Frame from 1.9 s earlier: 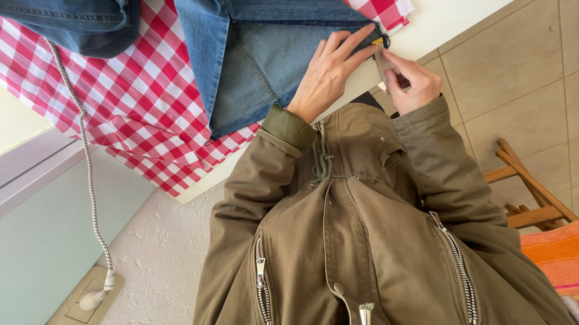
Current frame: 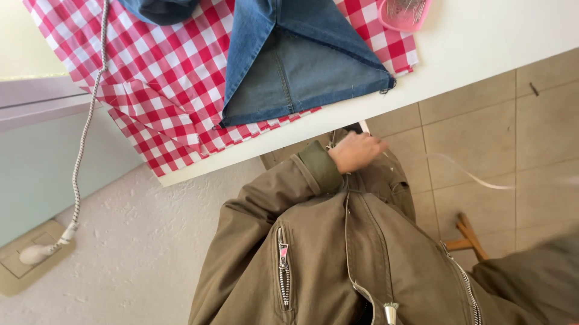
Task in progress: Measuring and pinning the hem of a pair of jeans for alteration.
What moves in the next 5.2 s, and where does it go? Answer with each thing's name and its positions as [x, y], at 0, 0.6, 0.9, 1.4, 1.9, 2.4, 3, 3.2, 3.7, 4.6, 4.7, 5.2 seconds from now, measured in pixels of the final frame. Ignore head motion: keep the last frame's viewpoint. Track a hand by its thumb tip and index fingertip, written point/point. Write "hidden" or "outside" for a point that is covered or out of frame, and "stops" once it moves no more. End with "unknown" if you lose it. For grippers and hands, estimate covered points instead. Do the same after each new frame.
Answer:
blue jeans: [280, 45] [280, 45] [280, 45] [280, 45] [280, 45] [261, 36] [243, 25] [230, 14] outside [225, 1] [231, 0] [237, 3]
measuring tape: [470, 176] [373, 186] outside outside hidden hidden hidden hidden hidden hidden hidden hidden
white thread: hidden hidden hidden hidden hidden hidden hidden [129, 90] [129, 90] [139, 81] stops
left hand: [375, 151]/[382, 149] [309, 195]/[327, 201] [298, 175]/[308, 149] [279, 139]/[276, 117] [267, 126]/[262, 111] [214, 128]/[217, 109] [179, 112]/[177, 105] [151, 84]/[153, 81] [143, 58]/[152, 57] [150, 69]/[167, 78] [150, 69]/[167, 79] [155, 69]/[172, 76]

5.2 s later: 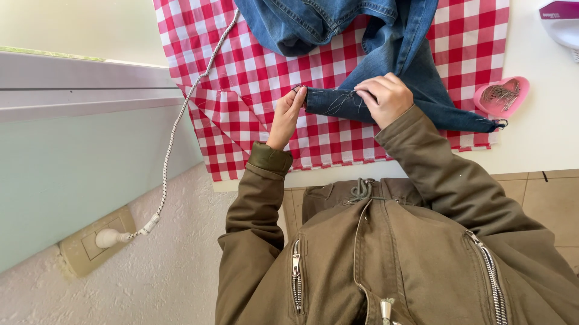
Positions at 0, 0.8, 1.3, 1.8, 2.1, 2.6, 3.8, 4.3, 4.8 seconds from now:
blue jeans: [385, 51] [382, 50] [381, 51] [378, 53] [378, 53] [378, 54] [391, 60] [384, 83] [371, 85]
white thread: [345, 100] [337, 97] [338, 100] [383, 84] [369, 76] [360, 86] hidden [428, 122] hidden
left hand: [302, 88]/[311, 97] [302, 86]/[313, 95] [302, 86]/[311, 98] [302, 87]/[310, 98] [304, 85]/[313, 98] [306, 86]/[315, 98] [310, 85]/[310, 100] [295, 152]/[299, 148] [300, 141]/[294, 131]
right hand: [358, 90]/[359, 85] [361, 89]/[354, 81] [352, 104]/[353, 99] [460, 53]/[464, 58] [343, 114]/[338, 104] [346, 111]/[347, 107] unknown

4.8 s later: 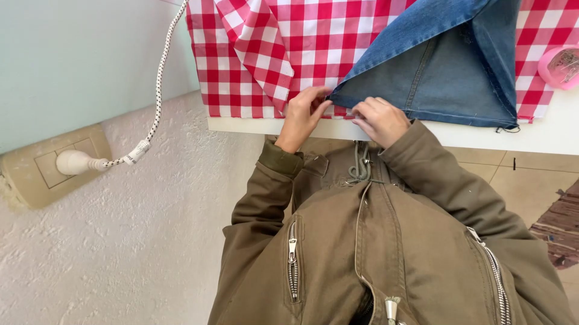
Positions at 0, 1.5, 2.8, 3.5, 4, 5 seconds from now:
blue jeans: [434, 54] [465, 40] [439, 52] [439, 52] [439, 52] [420, 64]
left hand: [327, 101]/[323, 87] [429, 96]/[447, 85] [343, 10]/[349, 3] [386, 114]/[389, 109] [329, 95]/[326, 85] [334, 95]/[326, 97]
right hand: [355, 122]/[357, 114] [427, 97]/[426, 90] [453, 97]/[457, 79] [510, 173]/[502, 180] [563, 258]/[559, 256] [480, 127]/[493, 129]

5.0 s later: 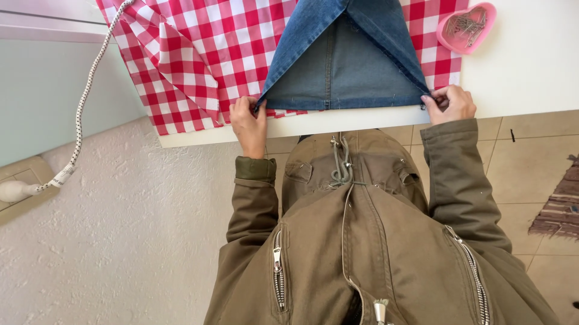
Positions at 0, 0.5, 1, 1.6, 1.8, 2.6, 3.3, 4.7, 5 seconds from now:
blue jeans: [342, 50] [344, 48] [344, 48] [346, 38] [349, 36] outside outside outside outside
left hand: [264, 101]/[256, 104] [343, 132]/[339, 99] [325, 128]/[306, 94] [272, 117]/[280, 94] [277, 121]/[281, 95] outside outside outside outside
right hand: [423, 99]/[436, 98] [352, 124]/[355, 89] [349, 123]/[355, 89] [426, 106]/[414, 95] [436, 110]/[428, 101] [457, 123]/[456, 120] [437, 129]/[438, 113] [413, 95]/[412, 85] [412, 110]/[414, 100]

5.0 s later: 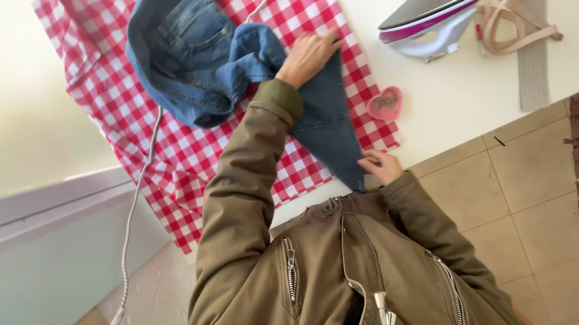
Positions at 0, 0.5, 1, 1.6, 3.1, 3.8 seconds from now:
blue jeans: [258, 68] [224, 79] [301, 72] [263, 66] [270, 102] [278, 120]
left hand: [340, 43]/[332, 38] [213, 111]/[203, 111] outside [359, 36]/[361, 8] [314, 175]/[312, 170] [317, 70]/[321, 80]
right hand: [362, 162]/[362, 155] [305, 197]/[296, 182] [372, 159]/[367, 153] [372, 151]/[365, 146] [371, 160]/[365, 153] [375, 166]/[370, 157]

